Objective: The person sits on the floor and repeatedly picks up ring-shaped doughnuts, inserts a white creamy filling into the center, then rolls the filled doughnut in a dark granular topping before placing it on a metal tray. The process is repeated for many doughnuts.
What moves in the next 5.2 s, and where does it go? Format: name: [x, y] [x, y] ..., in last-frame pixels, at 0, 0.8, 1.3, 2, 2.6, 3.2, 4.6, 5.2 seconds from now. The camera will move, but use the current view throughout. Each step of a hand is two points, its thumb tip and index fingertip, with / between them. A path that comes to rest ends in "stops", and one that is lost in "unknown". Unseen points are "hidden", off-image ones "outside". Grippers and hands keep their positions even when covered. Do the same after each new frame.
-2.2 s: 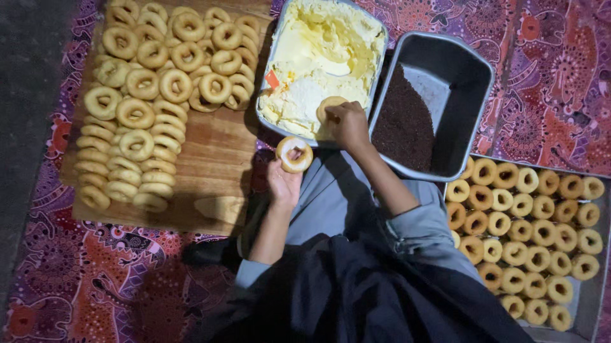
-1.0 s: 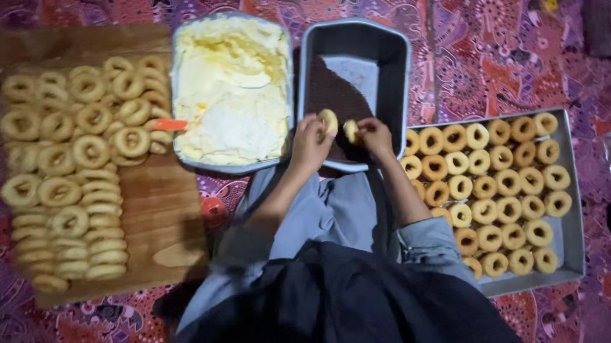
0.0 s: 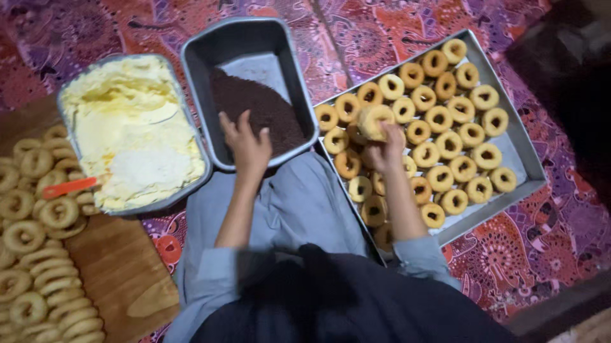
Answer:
ring doughnut: [368, 128] [513, 156] hidden hidden hidden hidden hidden hidden
ring doughnut: [377, 121] [518, 148] [499, 147] [465, 145] stops
ring doughnut: hidden hidden hidden [124, 224] [161, 229] [152, 217] [228, 143] [244, 130]
ring doughnut: hidden hidden hidden [123, 220] [133, 191] [124, 196] [264, 137] [238, 119]
left hand: [264, 130]/[243, 111] [149, 275]/[139, 272] [70, 241]/[59, 251] [124, 230]/[86, 234] [136, 231]/[149, 220] [136, 226]/[146, 207] [226, 146]/[225, 142] [236, 130]/[243, 121]
right hand: [386, 125]/[387, 124] [510, 139]/[515, 138] unknown

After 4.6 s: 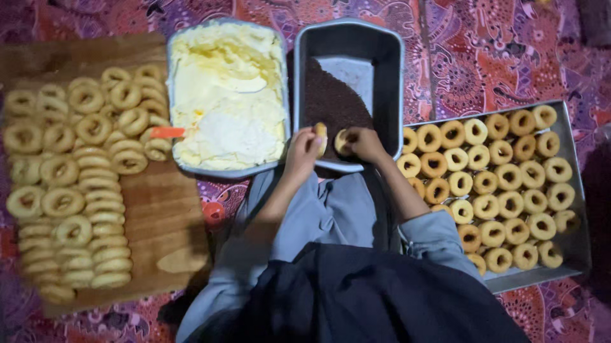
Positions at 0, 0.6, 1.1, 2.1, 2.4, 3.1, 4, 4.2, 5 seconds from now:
ring doughnut: [319, 139] [333, 130] [466, 180] hidden hidden hidden hidden hidden hidden
ring doughnut: [344, 142] [348, 122] [479, 178] hidden hidden hidden hidden hidden hidden
ring doughnut: hidden hidden hidden hidden hidden [190, 247] [193, 203] [198, 198] [199, 208]
ring doughnut: hidden hidden hidden hidden hidden [208, 240] [169, 199] [197, 147] [169, 205]
left hand: [318, 142]/[315, 137] [327, 129]/[335, 122] [347, 140]/[340, 121] [227, 237]/[221, 231] [130, 265]/[89, 293] [214, 238]/[197, 232] [186, 195]/[207, 179] [184, 194]/[205, 177] [190, 195]/[207, 181]
right hand: [347, 144]/[346, 136] [364, 132]/[364, 118] [485, 186]/[479, 177] [529, 210]/[538, 210] [518, 202]/[530, 198] [238, 223]/[233, 222] [218, 188]/[204, 180] [226, 162]/[218, 152] [217, 195]/[204, 183]

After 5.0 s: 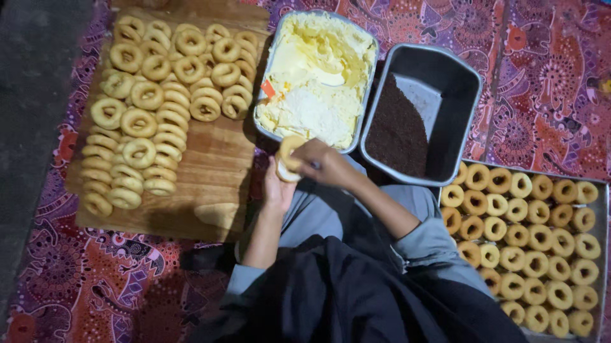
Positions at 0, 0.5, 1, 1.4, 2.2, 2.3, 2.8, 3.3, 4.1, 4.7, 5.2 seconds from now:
ring doughnut: [287, 169] [308, 167] [405, 145] [402, 148] [465, 193] [467, 195] [461, 189] stops
ring doughnut: [293, 152] [332, 146] [423, 153] [436, 139] [474, 187] stops
ring doughnut: hidden hidden hidden hidden hidden hidden [167, 180] [280, 181] [293, 162] [289, 161] [309, 157]
ring doughnut: hidden hidden hidden hidden hidden hidden [172, 177] [287, 175] [312, 128] [315, 142] [318, 144]
left hand: [270, 158]/[287, 152] [297, 160]/[311, 152] [403, 155]/[400, 145] [393, 141]/[404, 139] [278, 168]/[274, 165] [223, 175]/[217, 177] [169, 170]/[157, 178] [275, 169]/[274, 167] [271, 156]/[289, 148] [273, 158]/[287, 149] [300, 152]/[311, 144]
right hand: [307, 163]/[303, 150] [334, 168]/[331, 155] [428, 154]/[426, 146] [439, 157]/[444, 142] [476, 189]/[472, 196] [472, 186]/[476, 200] [395, 170]/[399, 163] [298, 186]/[300, 167] [308, 144]/[304, 132] [311, 169]/[305, 158] [334, 157]/[332, 146]

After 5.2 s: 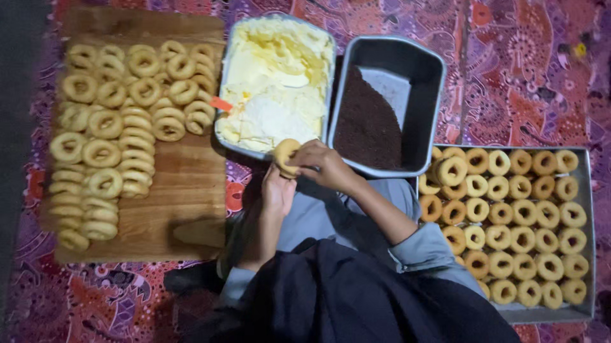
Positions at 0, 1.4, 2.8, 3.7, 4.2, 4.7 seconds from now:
ring doughnut: [284, 166] [491, 158] hidden hidden hidden hidden
ring doughnut: [288, 154] [503, 154] [469, 174] stops
ring doughnut: hidden hidden [269, 202] [255, 168] [245, 176] [321, 159]
ring doughnut: hidden hidden [264, 186] [262, 130] [236, 170] [370, 137]
left hand: [274, 163]/[284, 152] [348, 146]/[345, 133] [261, 198]/[257, 185] [236, 171]/[248, 159] [230, 176]/[244, 161] [311, 156]/[318, 152]
right hand: [307, 164]/[304, 153] [503, 155]/[498, 151] [272, 180]/[273, 169] [260, 155]/[255, 142] [257, 166]/[253, 155] [360, 143]/[364, 139]

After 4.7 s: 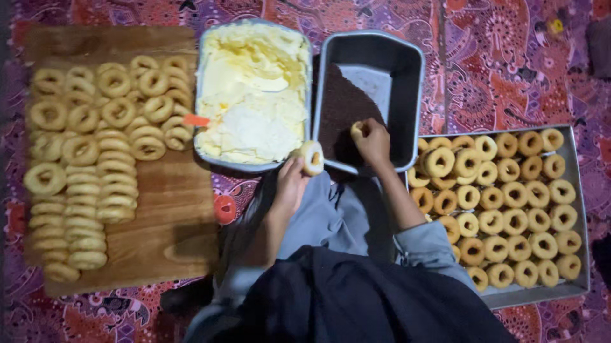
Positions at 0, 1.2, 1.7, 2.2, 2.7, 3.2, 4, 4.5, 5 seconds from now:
ring doughnut: [311, 158] [440, 133] hidden hidden hidden hidden hidden hidden hidden
ring doughnut: [359, 131] [449, 127] [492, 155] stops
ring doughnut: [148, 149] [148, 149] [148, 149] [133, 138] [259, 206] [241, 195] [242, 181] [244, 178] [241, 185]
ring doughnut: [146, 136] [146, 136] [146, 136] [132, 127] [259, 192] [247, 136] [255, 131] [248, 147] [236, 178]
left hand: [301, 157]/[308, 151] [363, 129]/[357, 115] [200, 182]/[186, 182] [145, 130]/[126, 137] [245, 197]/[245, 190] [221, 189]/[236, 185] [223, 183]/[234, 170] [224, 184]/[237, 168] [230, 186]/[242, 170]
right hand: [350, 137]/[353, 133] [439, 143]/[448, 130] [489, 148]/[501, 154] [466, 155]/[480, 150] [257, 193]/[257, 176] [253, 164]/[249, 153] [253, 166]/[245, 156] [251, 166]/[246, 159] [254, 183]/[245, 175]

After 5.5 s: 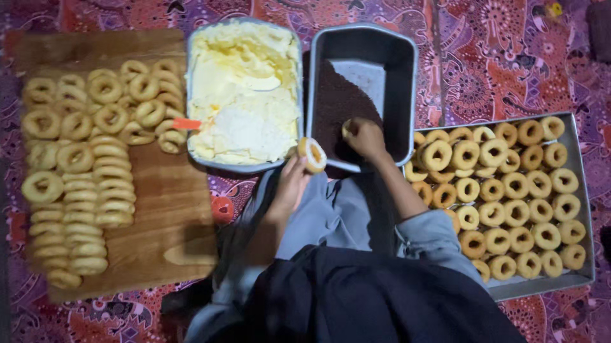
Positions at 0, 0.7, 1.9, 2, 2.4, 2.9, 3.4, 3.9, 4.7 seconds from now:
grey tub of chocolate sprinkles: [362, 96] [362, 96] [362, 96] [362, 96] [366, 107] [382, 78] [361, 91] [350, 91] [350, 91]
ring doughnut: [311, 155] [351, 123] hidden hidden hidden hidden hidden hidden hidden
ring doughnut: [351, 130] [364, 113] [515, 145] stops
ring doughnut: [137, 134] [137, 134] [137, 134] [137, 134] [137, 134] [137, 134] [136, 135] [186, 150] [268, 173]
ring doughnut: [150, 112] [150, 112] [150, 112] [150, 112] [150, 112] [150, 112] [150, 112] [140, 81] [239, 199]
left hand: [305, 156]/[312, 151] [337, 120]/[347, 115] [308, 196]/[297, 180] [307, 197]/[295, 182] [308, 202]/[297, 188] [305, 199]/[295, 188] [147, 136]/[151, 145] [133, 85]/[124, 90] [237, 196]/[228, 187]
right hand: [344, 135]/[347, 130] [376, 129]/[378, 115] [525, 151]/[538, 158] [498, 163]/[505, 164] [359, 156]/[350, 159] [356, 146]/[355, 143] [358, 149]/[356, 148] [367, 170]/[362, 165] [260, 173]/[259, 166]

